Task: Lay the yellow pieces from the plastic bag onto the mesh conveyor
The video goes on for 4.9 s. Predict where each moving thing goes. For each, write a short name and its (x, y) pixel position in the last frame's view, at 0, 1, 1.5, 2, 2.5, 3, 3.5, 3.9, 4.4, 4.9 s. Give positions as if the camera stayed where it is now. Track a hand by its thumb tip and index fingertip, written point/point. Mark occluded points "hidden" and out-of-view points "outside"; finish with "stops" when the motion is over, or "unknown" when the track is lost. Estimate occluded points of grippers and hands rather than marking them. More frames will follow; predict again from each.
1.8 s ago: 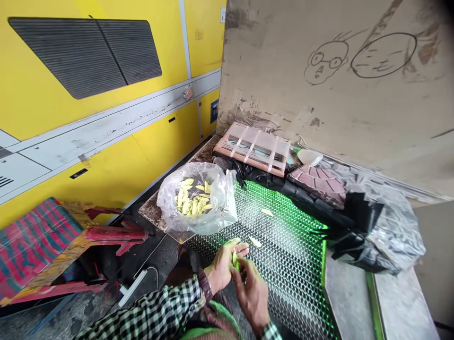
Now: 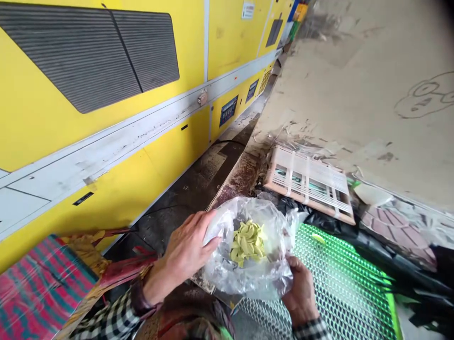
handful of yellow pieces: hidden hidden hidden hidden (282, 287) (316, 322) outside outside (310, 332) (305, 327)
yellow leaf-shaped piece: hidden hidden hidden hidden hidden hidden hidden outside (343, 310) (343, 310)
left hand: (223, 237)/(224, 219) (256, 226)/(251, 229) unknown

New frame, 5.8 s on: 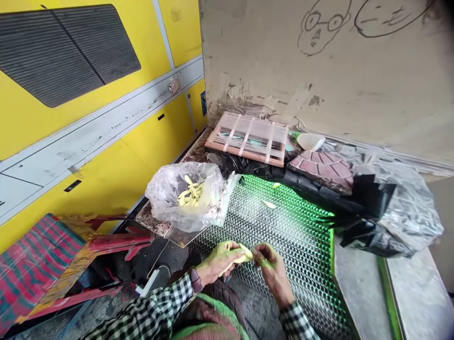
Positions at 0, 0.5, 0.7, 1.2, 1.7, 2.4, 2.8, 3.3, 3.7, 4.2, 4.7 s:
handful of yellow pieces: (240, 255) (236, 253) (236, 251) (234, 254) (229, 253) (232, 251) (240, 253) (238, 255) (238, 258) (230, 250) (234, 248)
yellow leaf-shaped piece: (249, 253) (260, 253) (258, 249) (264, 225) (264, 225) (264, 225) hidden hidden hidden hidden hidden
yellow leaf-shaped piece: hidden hidden hidden (256, 246) (266, 224) (266, 224) (266, 224) hidden hidden hidden hidden
yellow leaf-shaped piece: hidden hidden hidden hidden (253, 252) (265, 220) (265, 220) (265, 220) hidden hidden hidden
yellow leaf-shaped piece: hidden hidden hidden hidden hidden (260, 248) (267, 226) (267, 226) (267, 226) hidden hidden
yellow leaf-shaped piece: hidden hidden hidden hidden hidden hidden (248, 254) (260, 245) (264, 225) stops
yellow leaf-shaped piece: hidden hidden hidden hidden hidden hidden hidden hidden (250, 252) (261, 232) (261, 232)
left hand: (248, 251)/(241, 252) (243, 247)/(238, 250) (243, 247)/(238, 250) (244, 250)/(241, 251) (238, 247)/(238, 243) (238, 254)/(240, 243) (245, 265)/(249, 247) (245, 256)/(248, 245) (245, 249)/(248, 241) (233, 232)/(233, 230) (234, 237)/(234, 233)
right hand: (254, 250)/(254, 254) (268, 260)/(260, 255) (267, 263)/(258, 257) (262, 246)/(260, 249) (258, 248)/(257, 252) (267, 241)/(268, 249) (248, 253)/(248, 258) (258, 260)/(254, 258) (259, 249)/(260, 260) (238, 258)/(237, 260) (256, 247)/(255, 254)

